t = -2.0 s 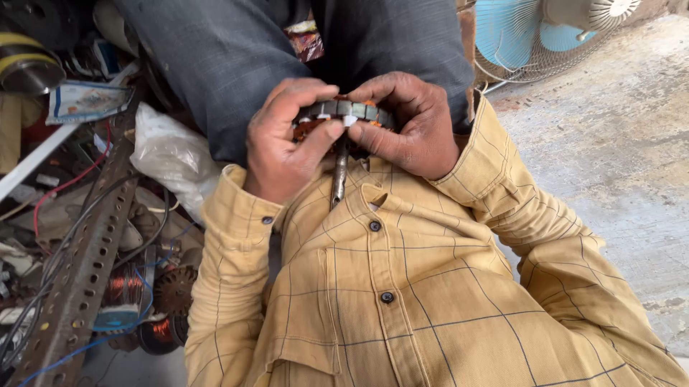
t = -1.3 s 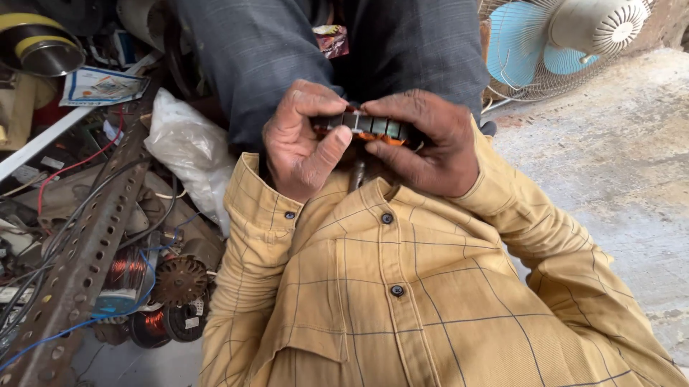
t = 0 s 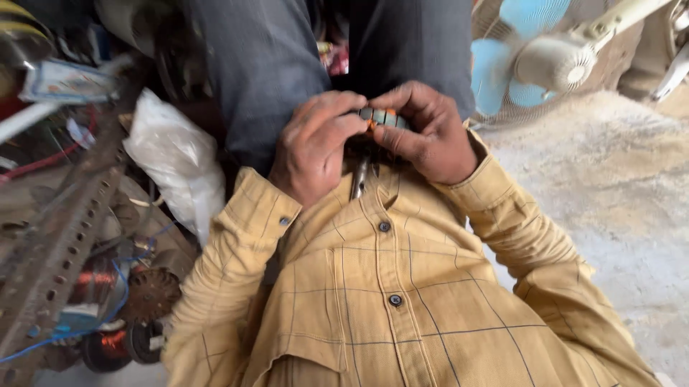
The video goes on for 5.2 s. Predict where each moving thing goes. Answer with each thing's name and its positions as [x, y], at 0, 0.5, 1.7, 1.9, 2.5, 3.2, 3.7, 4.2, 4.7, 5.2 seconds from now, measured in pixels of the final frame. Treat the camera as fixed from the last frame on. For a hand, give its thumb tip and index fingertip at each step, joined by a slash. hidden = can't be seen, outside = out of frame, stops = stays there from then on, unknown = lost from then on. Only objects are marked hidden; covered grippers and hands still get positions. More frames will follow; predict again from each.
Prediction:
small white insulation strip: hidden hidden hidden [221, 122] [323, 115] [372, 129] [376, 131] [373, 131] [369, 120] hidden
left hand: [341, 126]/[355, 123] [173, 135]/[171, 123] [174, 130]/[163, 112] [217, 127]/[212, 118] [324, 123]/[329, 106] [361, 135]/[367, 129] [359, 142]/[374, 135] [367, 133]/[366, 99] [362, 121]/[361, 111] [317, 125]/[327, 117]
right hand: [378, 132]/[376, 108] [363, 115]/[357, 95] [359, 97]/[354, 77] [363, 102]/[359, 82] [371, 116]/[367, 95] [382, 140]/[381, 116] [377, 144]/[380, 119] [374, 143]/[378, 116] [371, 131]/[376, 108] [336, 126]/[323, 96]

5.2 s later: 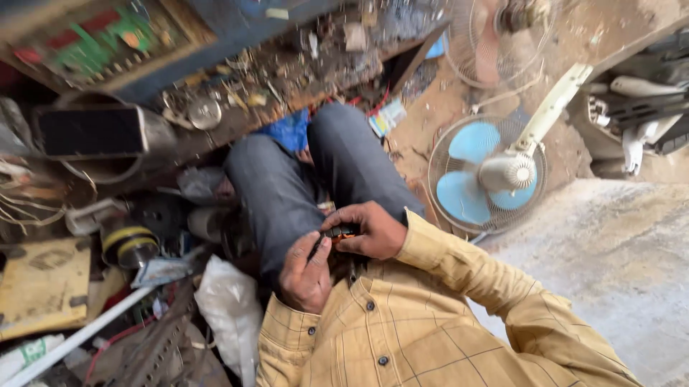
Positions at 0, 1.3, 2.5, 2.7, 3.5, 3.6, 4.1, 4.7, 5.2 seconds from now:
small white insulation strip: hidden hidden [270, 257] [310, 252] [339, 234] [346, 235] [354, 241] [358, 230] [357, 231]
left hand: [322, 247]/[326, 238] [232, 290]/[223, 279] [267, 251]/[266, 247] [306, 240]/[303, 231] [334, 241]/[333, 234] [339, 241]/[339, 233] [342, 248]/[350, 243] [353, 245]/[354, 225] [353, 232]/[349, 225]
right hand: [338, 247]/[324, 229] [351, 232]/[346, 220] [356, 224]/[352, 211] [354, 230]/[349, 218] [368, 237]/[363, 223] [368, 238]/[362, 224] [365, 247]/[362, 230] [362, 244]/[360, 229] [364, 238]/[365, 228]

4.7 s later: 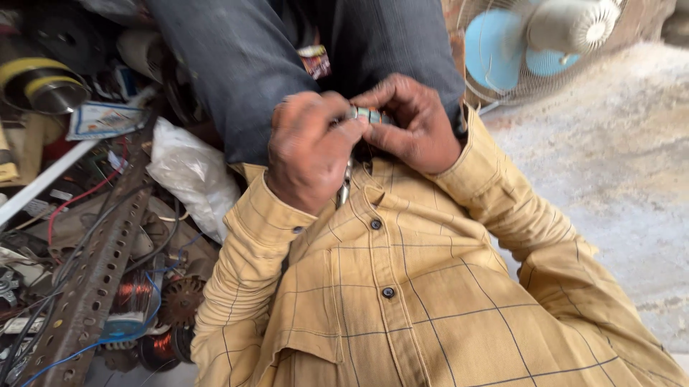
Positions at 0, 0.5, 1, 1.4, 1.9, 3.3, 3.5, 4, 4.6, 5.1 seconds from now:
small white insulation strip: hidden hidden hidden hidden hidden hidden [224, 126] [322, 134] [338, 125] [349, 128]
left hand: [352, 139]/[358, 113] [353, 113]/[348, 103] [326, 145]/[322, 121] [342, 126]/[335, 104] [344, 131]/[332, 105] [166, 150]/[159, 142] [220, 132]/[211, 119] [316, 139]/[306, 127] [328, 138]/[331, 127] [343, 141]/[346, 126]
right hand: [364, 130]/[363, 107] [366, 119]/[369, 103] [352, 148]/[337, 112] [370, 127]/[356, 103] [363, 132]/[357, 101] [335, 108]/[323, 86] [338, 107]/[326, 82] [355, 115]/[346, 89] [357, 131]/[347, 103] [356, 139]/[357, 113]

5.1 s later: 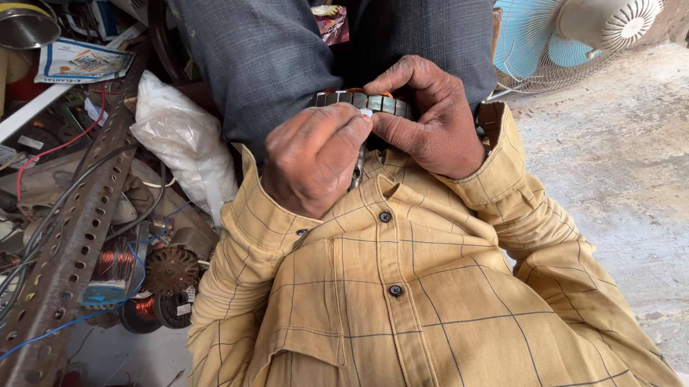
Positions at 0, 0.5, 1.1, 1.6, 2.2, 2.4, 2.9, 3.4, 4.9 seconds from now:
left hand: [357, 126]/[363, 112] [371, 129]/[368, 109] [363, 111]/[358, 85] [352, 142]/[348, 124] [336, 111]/[347, 108] [341, 118]/[357, 117] [258, 135]/[243, 111] [190, 115]/[184, 107] [336, 121]/[333, 110]
right hand: [370, 124]/[374, 95] [373, 117]/[374, 92] [379, 114]/[379, 89] [377, 147]/[372, 107] [385, 112]/[374, 82] [380, 122]/[380, 94] [374, 106]/[374, 82] [364, 99]/[360, 74] [380, 110]/[377, 83]

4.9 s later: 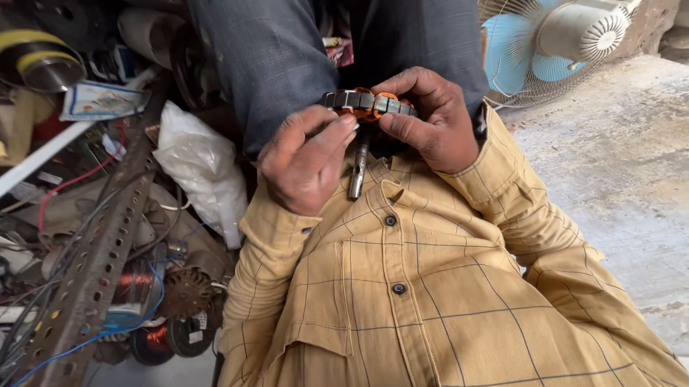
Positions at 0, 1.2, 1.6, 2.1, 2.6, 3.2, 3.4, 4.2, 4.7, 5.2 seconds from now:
small white insulation strip: [354, 126] [381, 111] [375, 120] [350, 129] hidden hidden hidden hidden hidden hidden
left hand: [347, 131]/[345, 118] [372, 125]/[381, 110] [368, 122]/[365, 102] [349, 140]/[336, 113] [377, 117]/[364, 97] [266, 139]/[243, 107] [189, 150]/[187, 138] [215, 146]/[207, 134] [216, 150]/[211, 134] [205, 132]/[196, 134]
right hand: [385, 120]/[382, 96] [379, 122]/[383, 100] [380, 128]/[383, 105] [375, 150]/[366, 100] [403, 121]/[388, 94] [393, 122]/[384, 94] [396, 110]/[384, 84] [401, 83]/[386, 65] [393, 86]/[377, 69] [383, 84]/[366, 67]

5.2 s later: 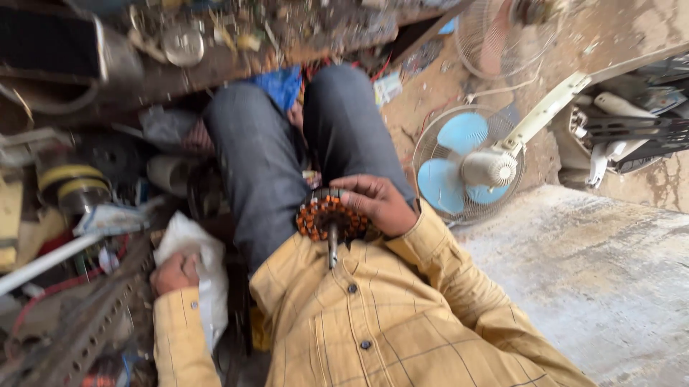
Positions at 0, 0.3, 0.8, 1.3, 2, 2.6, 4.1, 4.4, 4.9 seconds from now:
small white insulation strip: hidden hidden hidden [284, 211] [279, 209] [309, 211] [321, 221] [331, 220] [331, 220]
left hand: [199, 242]/[190, 245] [188, 246]/[183, 239] [229, 224]/[225, 216] [277, 215]/[271, 198] [268, 212]/[262, 200] [303, 210]/[307, 193] [314, 228]/[315, 220] [322, 229]/[328, 220] [319, 229]/[328, 220]
right hand: [345, 198]/[332, 187] [339, 195]/[327, 184] [337, 194]/[324, 183] [330, 202]/[317, 189] [318, 212]/[314, 191] [349, 213]/[341, 196] [342, 227]/[338, 210] stops

